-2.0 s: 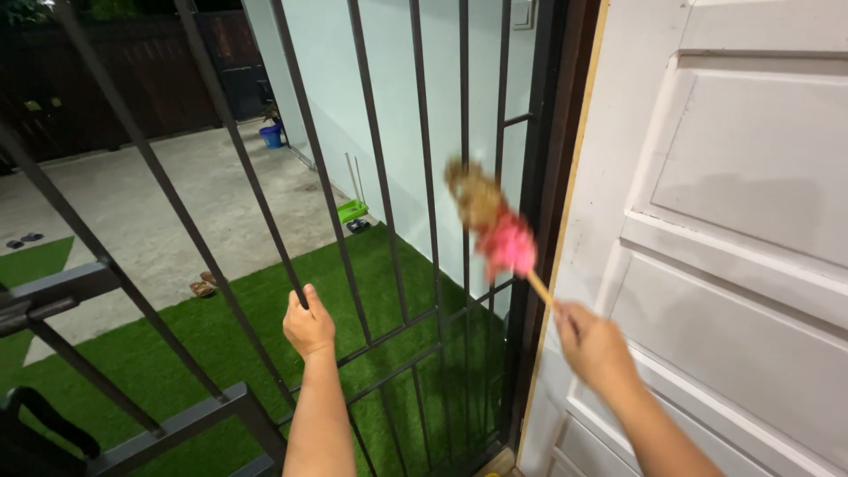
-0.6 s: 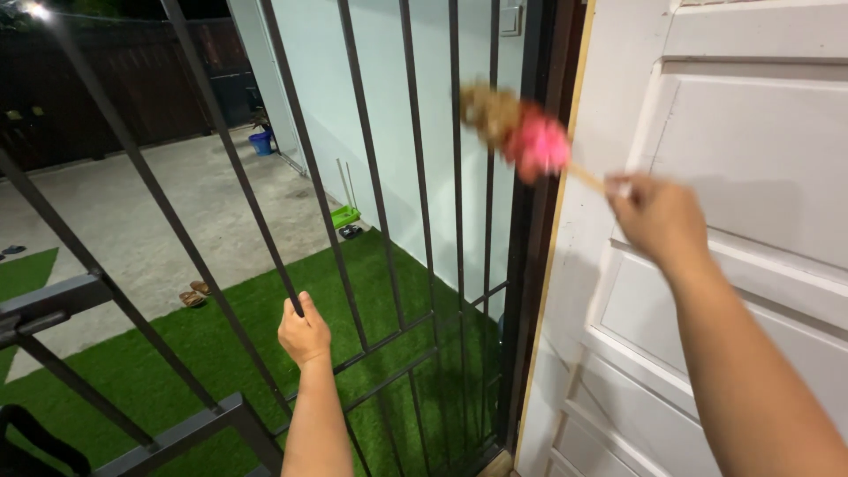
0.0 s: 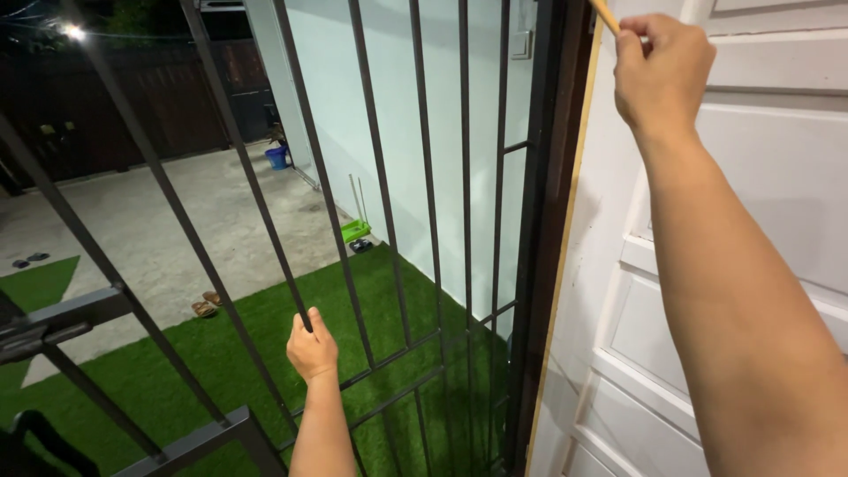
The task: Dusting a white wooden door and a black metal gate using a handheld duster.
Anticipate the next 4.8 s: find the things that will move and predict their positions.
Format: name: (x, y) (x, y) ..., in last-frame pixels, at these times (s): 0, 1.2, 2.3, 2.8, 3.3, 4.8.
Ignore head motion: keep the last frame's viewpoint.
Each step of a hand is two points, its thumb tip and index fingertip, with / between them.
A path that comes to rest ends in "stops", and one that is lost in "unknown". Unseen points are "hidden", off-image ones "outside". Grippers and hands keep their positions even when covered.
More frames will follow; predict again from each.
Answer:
pink and brown feather duster: (604, 13) (502, 133) (550, 11) (471, 197) (473, 315) (475, 250)
right hand: (629, 36)/(623, 29) (582, 197)/(584, 205) (580, 41)/(576, 40) (510, 286)/(512, 288) (499, 421)/(503, 411) (533, 331)/(535, 330)

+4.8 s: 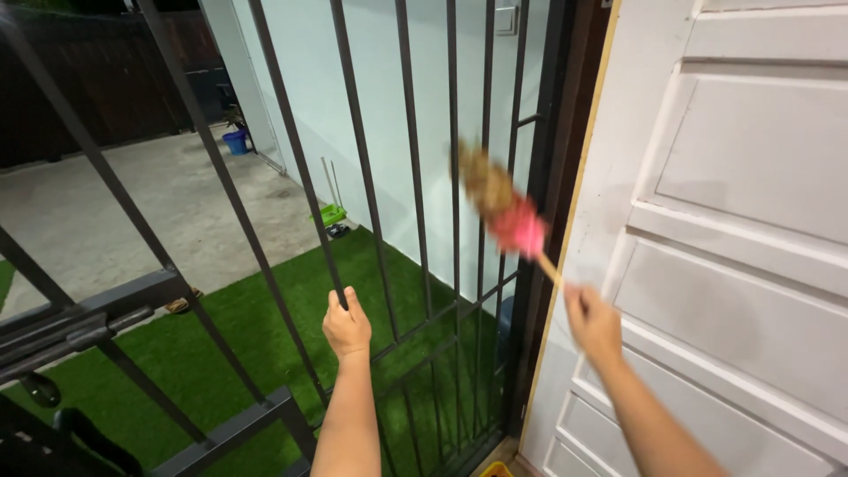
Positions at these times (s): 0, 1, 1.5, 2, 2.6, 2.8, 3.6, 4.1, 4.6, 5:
pink and brown feather duster: (510, 219) (488, 320) (514, 12) (524, 83) (492, 339) (502, 334) (458, 351) (464, 346) (442, 206) (481, 46)
right hand: (570, 289)/(570, 289) (547, 353)/(548, 354) (596, 81)/(592, 80) (587, 175)/(582, 181) (553, 388)/(548, 389) (556, 386)/(554, 388) (524, 423)/(523, 418) (527, 416)/(527, 410) (533, 266)/(535, 267) (568, 135)/(569, 131)

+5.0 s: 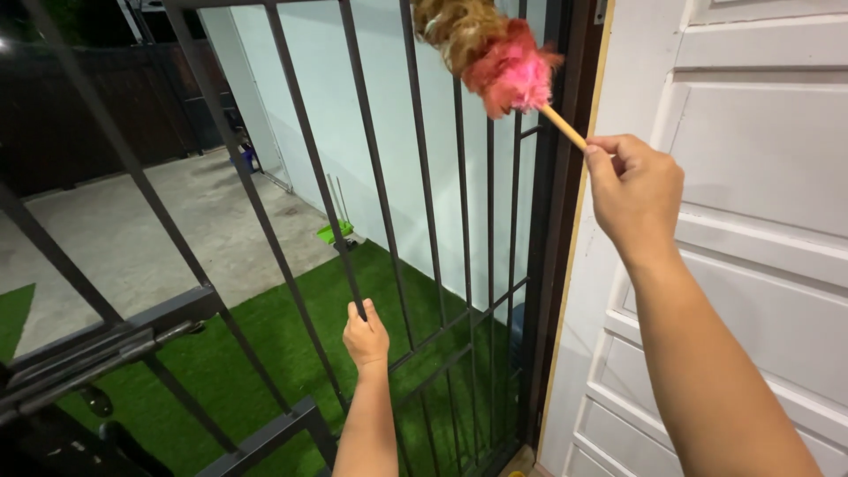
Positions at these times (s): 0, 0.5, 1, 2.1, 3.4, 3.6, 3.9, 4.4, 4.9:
pink and brown feather duster: (504, 69) (506, 114) (500, 329) (490, 339) (517, 341) (512, 344) (549, 294) (539, 318) (544, 308)
left hand: (367, 300)/(364, 307) (368, 302)/(365, 307) (370, 300)/(368, 307) (367, 304)/(366, 309) (390, 349)/(359, 359) (389, 348)/(361, 360) (389, 348)/(366, 360) stops
right hand: (589, 147)/(588, 143) (595, 195)/(595, 192) (569, 372)/(568, 372) (550, 402)/(550, 399) (580, 395)/(578, 393) (580, 397)/(580, 393) (602, 379)/(602, 371) (594, 379)/(593, 377) (592, 354)/(588, 361)

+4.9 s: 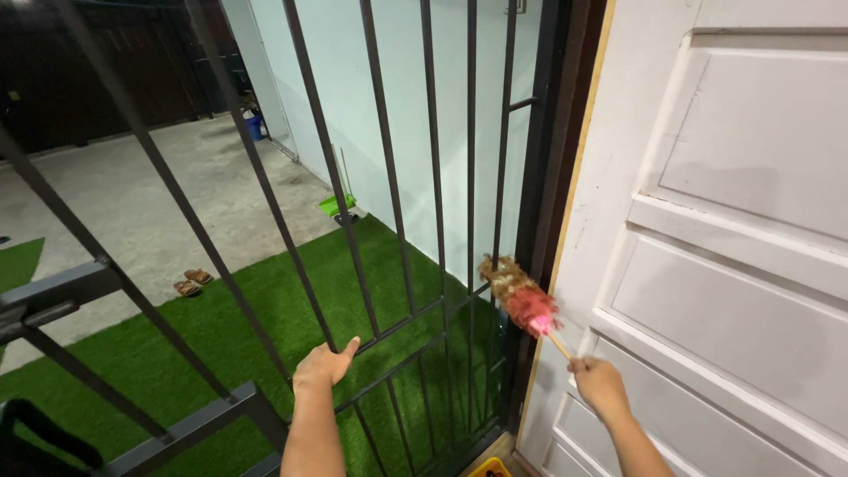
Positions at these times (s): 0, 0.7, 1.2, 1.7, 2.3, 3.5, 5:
pink and brown feather duster: (527, 303) (545, 269) (562, 269) (530, 298) (509, 310) (413, 407) (362, 414)
left hand: (357, 339)/(335, 347) (357, 339)/(337, 349) (358, 339)/(337, 347) (358, 338)/(338, 345) (359, 336)/(338, 347) (362, 333)/(344, 337) (234, 351)/(219, 369)
right hand: (573, 358)/(570, 364) (593, 309)/(597, 319) (593, 349)/(594, 356) (558, 381)/(558, 390) (530, 401)/(527, 409) outside outside

